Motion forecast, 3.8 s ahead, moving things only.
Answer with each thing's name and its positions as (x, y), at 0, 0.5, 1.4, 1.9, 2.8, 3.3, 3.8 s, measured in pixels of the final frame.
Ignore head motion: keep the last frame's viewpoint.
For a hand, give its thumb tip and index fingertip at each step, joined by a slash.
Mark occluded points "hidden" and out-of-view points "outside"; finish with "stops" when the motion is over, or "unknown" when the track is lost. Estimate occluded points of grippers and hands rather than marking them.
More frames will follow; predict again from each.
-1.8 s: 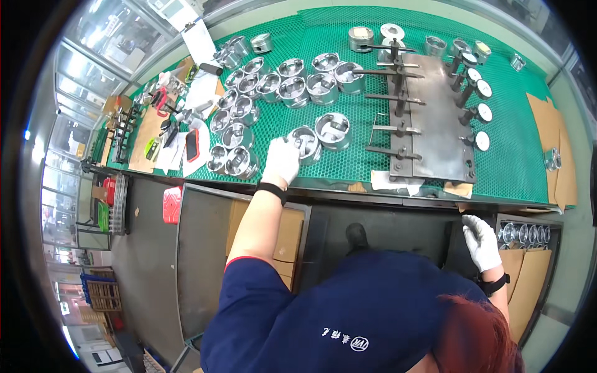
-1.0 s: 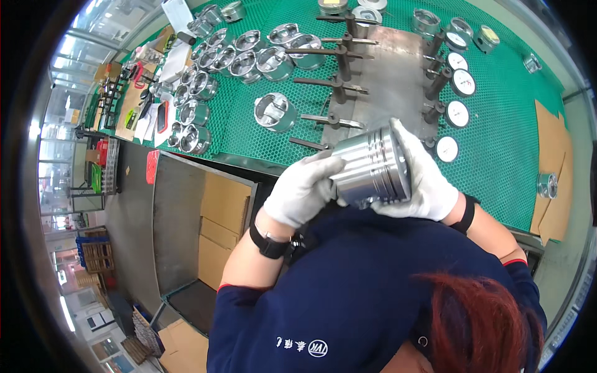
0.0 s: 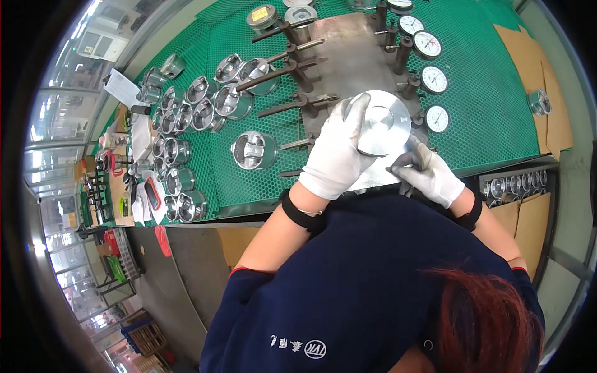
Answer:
silver aluminium piston: (381, 124) (381, 120) (390, 145) (484, 67) (435, 34) stops
silver aluminium piston: (254, 150) (254, 150) (254, 150) (252, 154) (251, 182) (378, 144) (382, 127)
left hand: (377, 156)/(367, 98) (381, 151)/(367, 91) (376, 148)/(370, 110) (258, 161)/(240, 149) (229, 180)/(237, 175) (354, 178)/(343, 136) (384, 156)/(366, 102)
right hand: (396, 173)/(401, 134) (397, 171)/(401, 130) (405, 167)/(414, 114) (491, 71)/(485, 70) (469, 126)/(453, 106) (384, 179)/(383, 104) (398, 179)/(402, 141)

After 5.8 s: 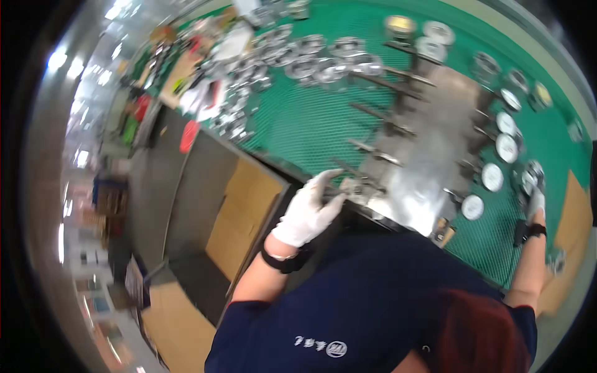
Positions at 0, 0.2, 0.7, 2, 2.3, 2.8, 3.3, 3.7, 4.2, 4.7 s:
silver aluminium piston: (532, 178) (532, 160) hidden hidden hidden hidden hidden (530, 160) stops
silver aluminium piston: (248, 100) (248, 100) (250, 99) (338, 122) stops
silver aluminium piston: (226, 116) (226, 116) (226, 112) (303, 132) stops
silver aluminium piston: (242, 126) (242, 126) (250, 127) (326, 157) stops
silver aluminium piston: (261, 75) (261, 75) (261, 75) (261, 75) (266, 78) (264, 87) (274, 140) (255, 144) (421, 201) (428, 186)
silver aluminium piston: (250, 61) (250, 61) (250, 61) (250, 61) (257, 60) (260, 69) (286, 108) stops
silver aluminium piston: (238, 78) (238, 78) (238, 78) (238, 78) (243, 74) (249, 68) (254, 114) stops
left hand: (341, 196)/(341, 170) (323, 195)/(320, 169) (244, 120)/(249, 102) (288, 85)/(287, 70) (262, 76)/(258, 57) (257, 82)/(255, 70) (273, 125)/(280, 115) (257, 138)/(245, 114) (385, 207)/(411, 161) (413, 203)/(431, 157)
right hand: (534, 184)/(528, 183) (533, 164)/(525, 166) (525, 253)/(530, 244) (494, 287)/(496, 284) (467, 321)/(467, 321) (465, 316)/(467, 315) (488, 289)/(490, 285) (516, 236)/(523, 225) (409, 226)/(451, 176) (427, 216)/(460, 180)

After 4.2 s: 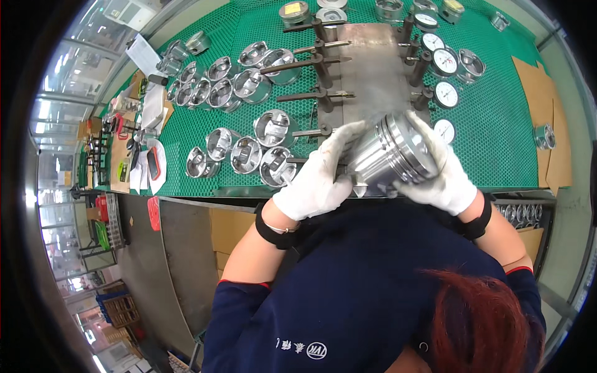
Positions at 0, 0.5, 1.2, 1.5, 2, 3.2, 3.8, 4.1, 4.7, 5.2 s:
silver aluminium piston: (278, 167) (278, 167) (278, 167) (278, 167) (278, 167) (279, 194) (375, 149) (383, 139) (393, 121) (394, 121)
silver aluminium piston: (392, 154) (392, 136) (391, 123) (391, 124) (387, 135) (492, 76) stops
left hand: (360, 178)/(361, 122) (385, 161)/(378, 109) (386, 155)/(375, 95) (386, 154)/(375, 95) (382, 149)/(369, 103) (275, 180)/(270, 184) (340, 164)/(349, 161) (376, 166)/(378, 113) (389, 154)/(379, 93) (389, 151)/(378, 97)
right hand: (394, 183)/(406, 114) (405, 166)/(417, 115) (398, 178)/(407, 147) (397, 180)/(405, 146) (401, 183)/(414, 137) (508, 103)/(510, 93) (381, 188)/(388, 106) (382, 170)/(384, 108) (402, 175)/(409, 140) (401, 176)/(410, 140)

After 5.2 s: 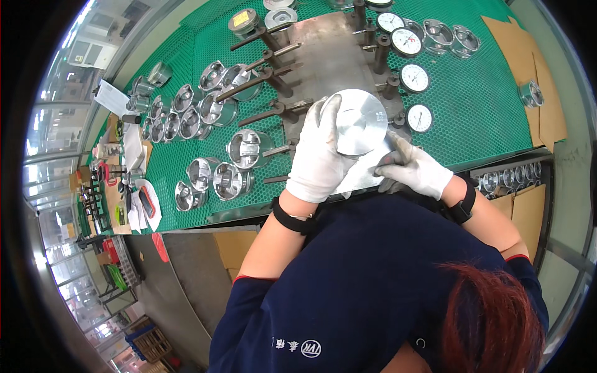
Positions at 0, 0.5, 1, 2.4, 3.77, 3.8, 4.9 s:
silver aluminium piston: (230, 181) (230, 181) (225, 184) (353, 180) (361, 163) (362, 163) (359, 124)
silver aluminium piston: (359, 122) (466, 106) (485, 58) (485, 47) stops
left hand: (364, 150)/(339, 98) (324, 120)/(322, 88) (238, 189)/(222, 186) (328, 187)/(332, 151) (359, 189)/(348, 129) (359, 190)/(349, 131) (366, 152)/(337, 97)
right hand: (382, 172)/(386, 131) (481, 105)/(466, 99) (489, 58)/(483, 61) (339, 165)/(326, 132) (386, 139)/(383, 114) (394, 140)/(390, 115) (381, 170)/(385, 130)

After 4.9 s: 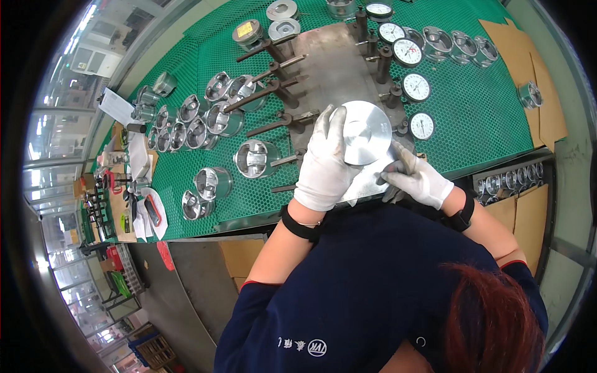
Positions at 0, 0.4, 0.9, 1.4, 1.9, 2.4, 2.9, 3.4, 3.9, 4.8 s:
silver aluminium piston: (256, 159) (256, 159) (256, 159) (253, 159) (231, 200) (359, 160) (365, 145) (364, 132) (364, 132) (478, 83)
silver aluminium piston: (364, 133) (364, 133) (484, 92) (497, 84) (499, 79) stops
left hand: (371, 160)/(342, 108) (365, 158)/(345, 110) (230, 139)/(219, 123) (265, 171)/(255, 166) (210, 189)/(217, 184) (321, 186)/(309, 154) (370, 170)/(347, 120) (367, 161)/(345, 109) (367, 161)/(345, 109) (238, 202)/(225, 196)
right hand: (386, 178)/(389, 139) (386, 183)/(390, 141) (496, 100)/(489, 90) (505, 84)/(500, 84) (482, 94)/(470, 81) (369, 189)/(359, 115) (388, 188)/(389, 145) (385, 184)/(390, 144) (385, 183)/(389, 143) (482, 82)/(477, 83)

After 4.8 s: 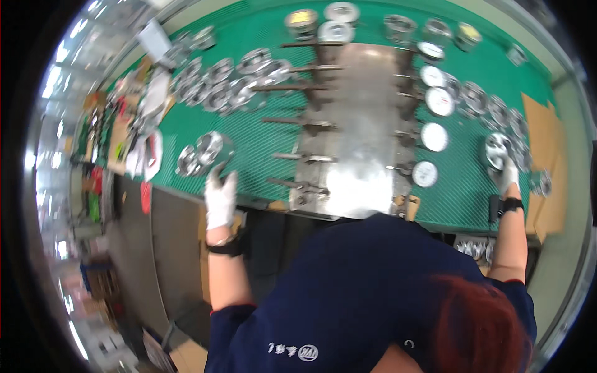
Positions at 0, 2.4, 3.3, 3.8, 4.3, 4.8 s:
silver aluminium piston: (214, 148) (370, 159) (370, 181) (495, 153) (477, 134) (475, 128)
silver aluminium piston: (190, 161) (190, 161) (190, 161) (190, 161) (195, 160) (209, 175)
left hand: (233, 174)/(223, 163) (361, 186)/(364, 135) (356, 175)/(357, 147) (204, 141)/(187, 135) (204, 158)/(194, 155) (209, 161)/(208, 164)
right hand: (502, 153)/(497, 152) (374, 213)/(390, 175) (372, 223)/(400, 166) (506, 164)/(497, 157) (486, 143)/(477, 141) (468, 134)/(462, 135)

